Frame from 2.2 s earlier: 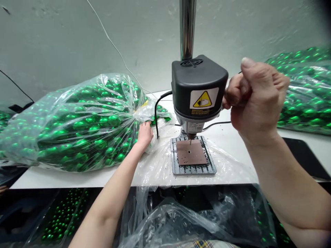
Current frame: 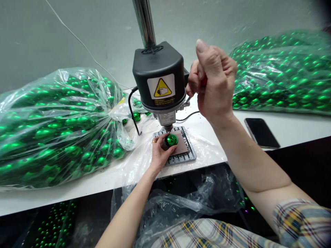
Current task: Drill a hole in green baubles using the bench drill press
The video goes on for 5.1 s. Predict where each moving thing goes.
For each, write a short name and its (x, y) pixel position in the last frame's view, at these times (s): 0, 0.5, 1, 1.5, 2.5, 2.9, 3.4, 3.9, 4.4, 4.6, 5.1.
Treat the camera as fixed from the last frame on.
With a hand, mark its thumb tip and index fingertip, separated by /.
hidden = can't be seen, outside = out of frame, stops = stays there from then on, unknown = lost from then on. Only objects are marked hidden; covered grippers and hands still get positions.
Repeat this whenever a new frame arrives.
drill press feed lever with red grip: (193, 94) (191, 106) (192, 110) (191, 105) (188, 89) (189, 91) (193, 91) (195, 91) (192, 88) stops
shiny green bauble: hidden hidden hidden hidden (136, 118) (123, 140) (165, 141) (156, 147) (165, 141) (166, 140) (172, 141)
left hand: (175, 145)/(169, 134) (176, 146)/(169, 134) (176, 146)/(169, 134) (175, 145)/(168, 135) (141, 115)/(139, 113) (120, 135)/(120, 131) (169, 142)/(162, 135) (154, 143)/(153, 141) (169, 141)/(162, 136) (172, 142)/(162, 135) (177, 143)/(169, 135)
right hand: (228, 14)/(204, 75) (200, 92)/(210, 121) (197, 117)/(212, 130) (197, 90)/(207, 116) (187, 36)/(202, 75) (190, 36)/(203, 74) (197, 29)/(201, 71) (194, 30)/(201, 71) (185, 22)/(193, 62) (184, 24)/(193, 62) outside/(196, 62)

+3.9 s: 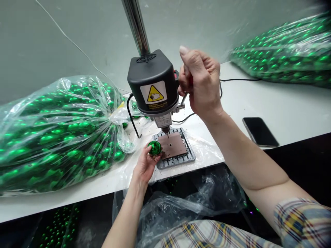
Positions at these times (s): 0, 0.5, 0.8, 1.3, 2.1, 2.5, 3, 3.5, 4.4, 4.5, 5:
drill press feed lever with red grip: (186, 95) (185, 92) (185, 91) (185, 91) (183, 108) (185, 111) (186, 117) (181, 97) (178, 94) (178, 95) (181, 98)
shiny green bauble: (155, 149) (164, 143) (165, 142) (170, 143) (171, 142) (170, 143) (171, 143) (174, 183) hidden hidden hidden
shiny green bauble: hidden hidden hidden hidden hidden hidden hidden hidden hidden (126, 133) (151, 149)
left hand: (153, 145)/(153, 144) (167, 143)/(160, 138) (170, 144)/(161, 137) (175, 145)/(168, 137) (175, 146)/(168, 136) (175, 146)/(168, 137) (174, 146)/(168, 137) (175, 178)/(168, 167) unknown
right hand: (179, 43)/(191, 77) (173, 35)/(185, 68) (173, 36)/(185, 68) (189, 11)/(186, 69) (182, 77)/(196, 107) (191, 114)/(205, 130) (187, 130)/(202, 140) (175, 55)/(191, 79) (176, 57)/(191, 82) (175, 57)/(191, 82) (175, 50)/(193, 80)

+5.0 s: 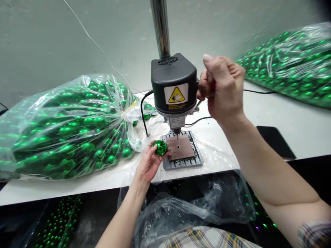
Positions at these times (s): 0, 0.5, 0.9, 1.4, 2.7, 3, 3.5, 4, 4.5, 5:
drill press feed lever with red grip: (202, 99) (204, 99) (205, 98) (204, 98) (203, 109) (203, 97) (209, 89) (213, 87) (206, 96) (202, 100)
shiny green bauble: (160, 148) (171, 140) (175, 141) (179, 143) (179, 144) (181, 190) hidden hidden hidden hidden
left hand: (158, 145)/(156, 142) (175, 143)/(165, 137) (180, 145)/(171, 136) (184, 147)/(177, 138) (185, 147)/(176, 139) (188, 188)/(182, 175) unknown
right hand: (203, 53)/(215, 82) (209, 43)/(213, 81) (206, 47)/(215, 81) (208, 45)/(216, 82) (208, 86)/(218, 115) (201, 50)/(211, 79) (204, 42)/(210, 77) (205, 37)/(210, 78) (206, 43)/(211, 79) (206, 54)/(216, 80)

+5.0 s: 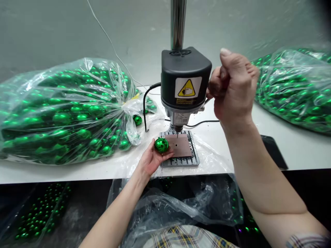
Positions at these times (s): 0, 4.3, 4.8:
shiny green bauble: (161, 145) (177, 175) hidden
left hand: (155, 138)/(165, 140) (183, 178)/(176, 163) unknown
right hand: (223, 48)/(228, 79) (219, 54)/(227, 78) (220, 55)/(226, 82)

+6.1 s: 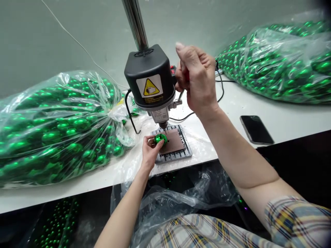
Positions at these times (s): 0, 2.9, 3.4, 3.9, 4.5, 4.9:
drill press feed lever with red grip: (183, 92) (177, 94) (175, 88) (177, 88) (176, 95) (179, 93)
shiny green bauble: (161, 141) (164, 198) hidden hidden hidden hidden
shiny green bauble: hidden hidden hidden hidden (142, 146) (158, 139)
left hand: (163, 140)/(154, 138) (159, 175)/(156, 163) unknown
right hand: (174, 33)/(188, 72) (177, 54)/(187, 77) (175, 54)/(186, 79) (177, 54)/(186, 80) (174, 49)/(187, 76) (176, 32)/(187, 72)

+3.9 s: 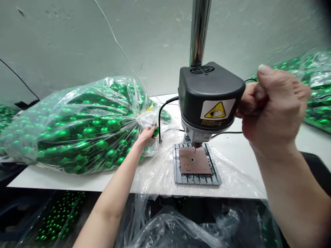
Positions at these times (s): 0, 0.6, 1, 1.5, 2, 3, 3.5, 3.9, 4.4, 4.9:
drill press feed lever with red grip: (245, 110) (241, 117) (247, 116) (242, 110) (243, 111) (243, 131) (237, 133) (241, 129) (240, 113) (239, 114)
shiny green bauble: hidden (168, 159) (184, 153) (193, 154) (193, 156) (194, 155) (194, 155) (194, 156) (178, 166) (174, 166)
right hand: (260, 72)/(266, 103) (263, 67)/(265, 98) (290, 48)/(262, 94) (256, 47)/(255, 85) (260, 49)/(257, 86) (258, 114)/(268, 147) (248, 143)/(257, 160) (258, 112)/(263, 142) (248, 69)/(261, 89) (252, 69)/(263, 89)

